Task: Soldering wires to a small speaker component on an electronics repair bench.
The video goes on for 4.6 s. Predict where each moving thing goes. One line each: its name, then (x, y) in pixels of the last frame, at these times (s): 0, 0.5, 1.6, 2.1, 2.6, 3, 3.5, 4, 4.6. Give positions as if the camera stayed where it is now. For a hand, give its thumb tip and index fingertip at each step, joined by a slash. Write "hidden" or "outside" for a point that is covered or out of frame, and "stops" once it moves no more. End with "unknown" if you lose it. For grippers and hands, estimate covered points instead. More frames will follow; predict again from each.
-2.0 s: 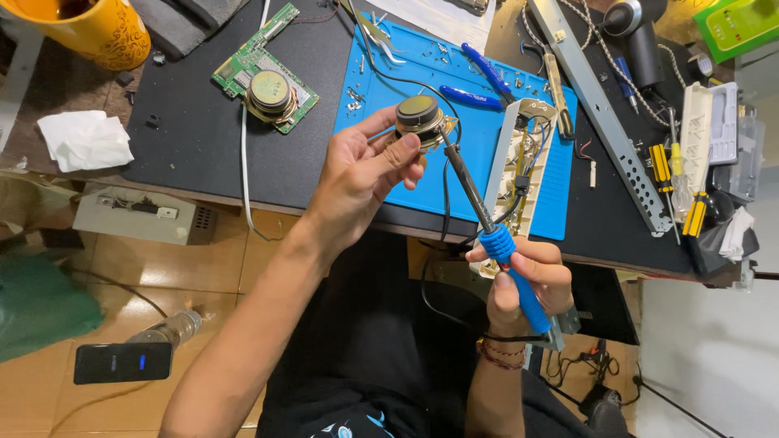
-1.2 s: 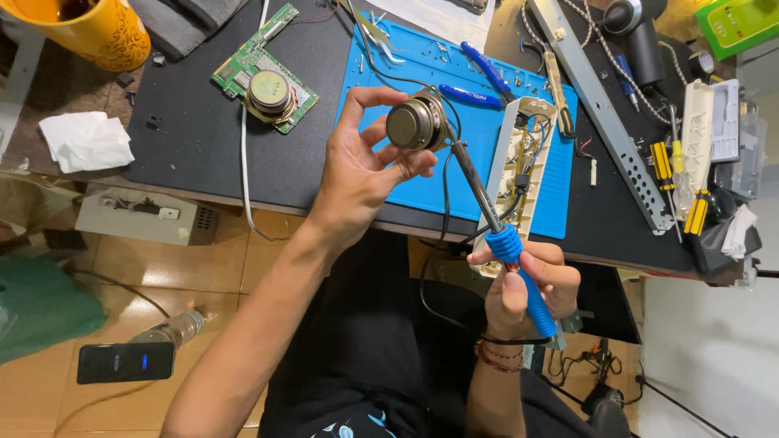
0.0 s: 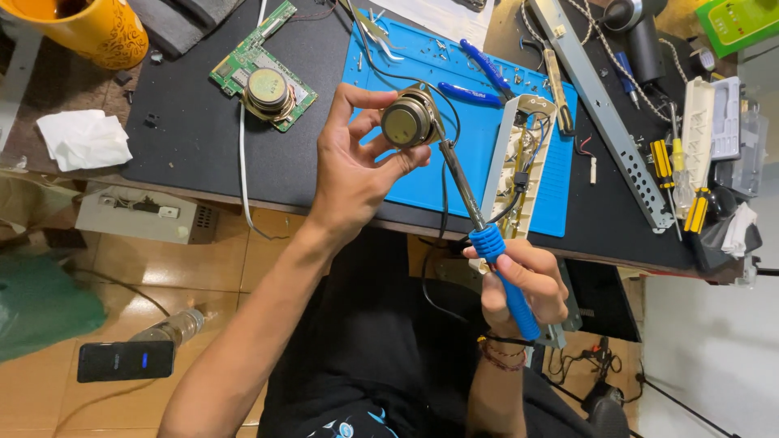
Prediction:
blue-handled soldering iron: (487, 241) (487, 242) (514, 234) (513, 230) (509, 227) (509, 225) (498, 229) (497, 228) (512, 228)
left hand: (432, 147)/(394, 97) (428, 137)/(400, 94) (437, 158)/(412, 98) (437, 161)/(407, 100) (437, 157)/(404, 102) (436, 155)/(404, 104) (435, 152)/(400, 103) stops
right hand: (481, 273)/(497, 263) (474, 273)/(488, 264) (539, 260)/(538, 258) (541, 253)/(533, 248) (527, 259)/(530, 249) (532, 255)/(534, 250) (511, 260)/(514, 255) (506, 278)/(508, 257) (528, 259)/(530, 251)

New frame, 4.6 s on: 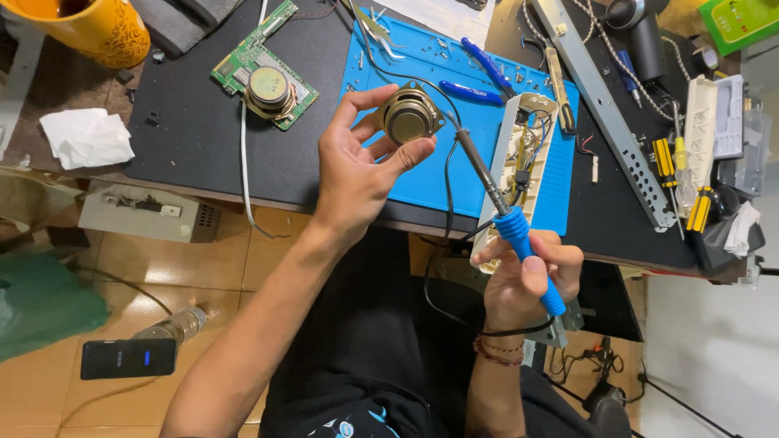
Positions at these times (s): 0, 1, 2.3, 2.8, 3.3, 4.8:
blue-handled soldering iron: (511, 224) (503, 222) (533, 214) (524, 207) (524, 208) (531, 204)
left hand: (431, 148)/(397, 96) (432, 151)/(400, 96) (437, 158)/(409, 101) (435, 155)/(409, 101) (430, 150)/(408, 99) (400, 115)/(402, 116)
right hand: (528, 255)/(529, 247) (521, 252)/(523, 245) (567, 239)/(555, 231) (558, 248)/(551, 219) (554, 239)/(546, 221) (581, 234)/(554, 221)

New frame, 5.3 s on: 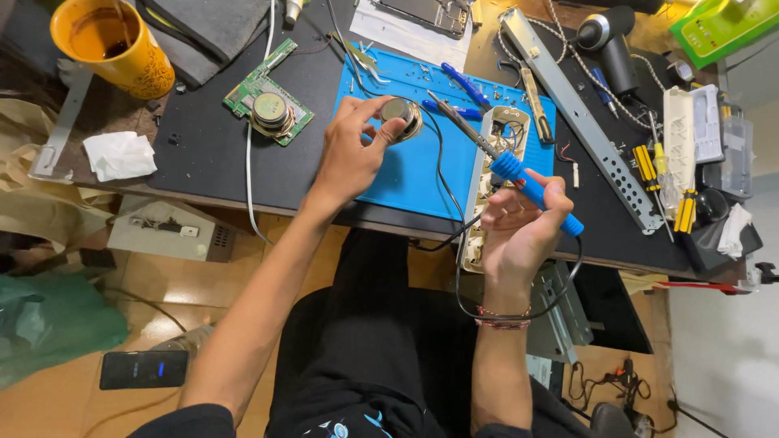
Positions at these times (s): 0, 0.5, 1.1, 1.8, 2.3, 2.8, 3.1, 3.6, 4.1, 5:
small round metal speaker: (399, 118) (408, 129) stops
blue-handled soldering iron: (508, 165) (564, 151) (633, 179) (643, 190) (635, 186) (629, 181) (627, 181) (630, 180) (611, 178) (606, 163)
opened cream power strip: (494, 185) (494, 185) (494, 185) (494, 185) (494, 185) (502, 183) (506, 183) (532, 165) (540, 162) (532, 134)
black power cord stub with wires: (497, 183) (497, 183) (497, 183) (501, 180) (497, 181) (496, 178) (498, 178) (517, 166) stops
left hand: (401, 119)/(391, 100) (434, 129)/(427, 91) (535, 146)/(519, 125) (527, 128)/(518, 128) (532, 117)/(523, 116) (526, 113)/(508, 114) (527, 114)/(509, 120) (536, 93)/(524, 107) (518, 96)/(510, 106) (504, 111)/(506, 110)
right hand: (559, 185)/(531, 176) (605, 173)/(579, 160) (673, 207)/(649, 192) (678, 223)/(655, 203) (668, 216)/(647, 197) (666, 215)/(642, 194) (666, 215)/(641, 196) (673, 214)/(645, 195) (650, 210)/(624, 191) (644, 192)/(618, 175)

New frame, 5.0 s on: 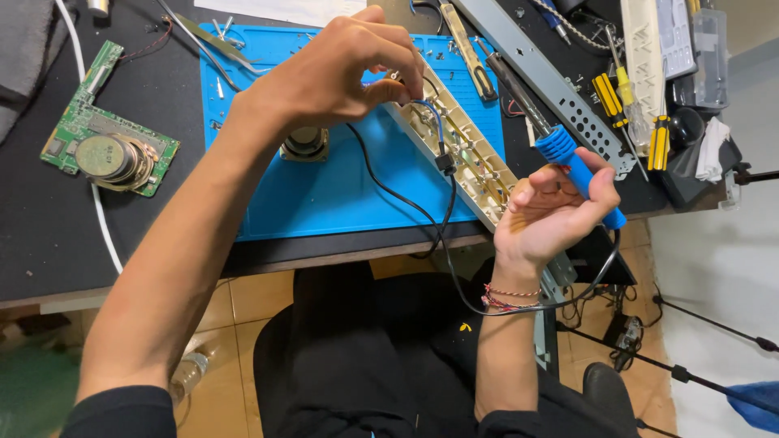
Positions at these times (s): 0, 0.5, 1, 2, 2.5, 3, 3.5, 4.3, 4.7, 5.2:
blue-handled soldering iron: (556, 144) (547, 143) (550, 137) (543, 132) (543, 133) (542, 131) (537, 135) (534, 135) stops
black power cord stub with wires: (444, 163) (439, 162) (438, 161) (423, 163) (406, 168) (381, 171) (381, 190) (385, 177) (391, 190) (394, 183)
left hand: (413, 99)/(414, 100) (392, 105)/(414, 103) (398, 90)/(427, 100) (417, 121)/(392, 72) (407, 131)/(382, 86) (374, 136)/(364, 89) (371, 134)/(391, 105) (394, 107)/(392, 101) (392, 111)/(388, 127) (403, 121)/(405, 116)
right hand: (609, 178)/(574, 157) (604, 176)/(567, 156) (604, 177)/(568, 154) (586, 173)/(563, 149) (584, 174)/(560, 150) (590, 173)/(573, 145) (589, 180)/(568, 147) (578, 176)/(554, 149) (576, 174)/(552, 147) (574, 171)/(550, 144)

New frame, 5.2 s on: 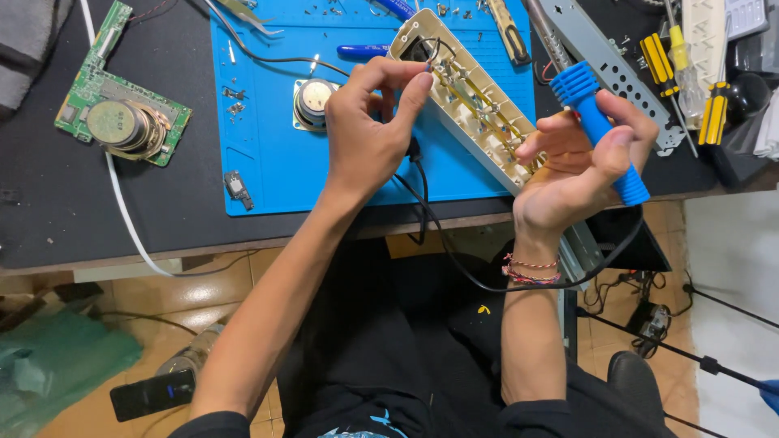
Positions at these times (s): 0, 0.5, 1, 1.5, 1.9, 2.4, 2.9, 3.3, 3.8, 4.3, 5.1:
blue-handled soldering iron: (575, 85) (566, 84) (562, 86) (564, 90) (572, 108) (539, 146) (546, 129) (552, 115) (547, 113) (539, 128) (545, 105)
left hand: (426, 78)/(428, 72) (425, 64)/(430, 68) (407, 76)/(410, 78) (410, 74)/(417, 85) (410, 71)/(416, 74) (402, 73)/(407, 72) (402, 81)/(395, 93) (406, 76)/(404, 82) (418, 78)/(406, 67) (411, 81)/(405, 82) (411, 75)/(401, 66)
right hand: (625, 131)/(595, 103) (614, 130)/(586, 103) (609, 130)/(587, 101) (608, 136)/(588, 104) (616, 150)/(600, 118) (584, 172)/(563, 151) (593, 158)/(570, 136) (595, 144)/(576, 121) (591, 143)/(572, 118) (584, 150)/(565, 134) (596, 129)/(576, 109)

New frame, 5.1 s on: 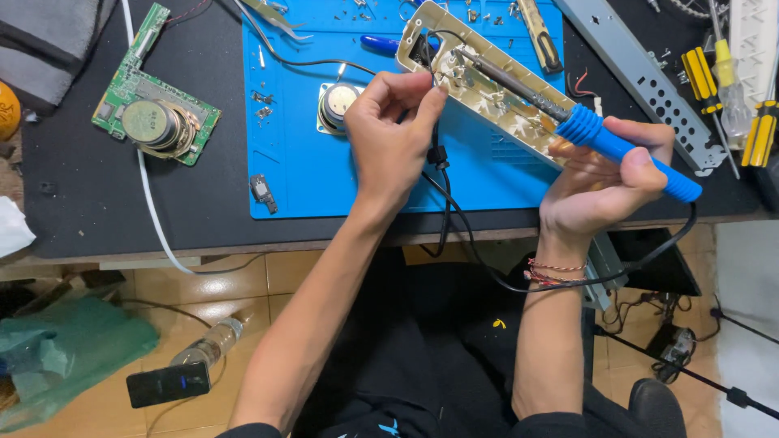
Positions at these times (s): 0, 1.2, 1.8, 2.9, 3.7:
blue-handled soldering iron: (581, 125) (487, 97) (307, 150) (322, 102) (297, 84)
left hand: (442, 90)/(433, 79) (397, 164)/(388, 144) (327, 250)/(308, 208) (352, 181)/(328, 151) (297, 160)/(320, 154)
right hand: (636, 154)/(614, 131) (478, 175)/(463, 127) (366, 257)/(291, 196) (363, 224)/(337, 148) (367, 240)/(347, 155)

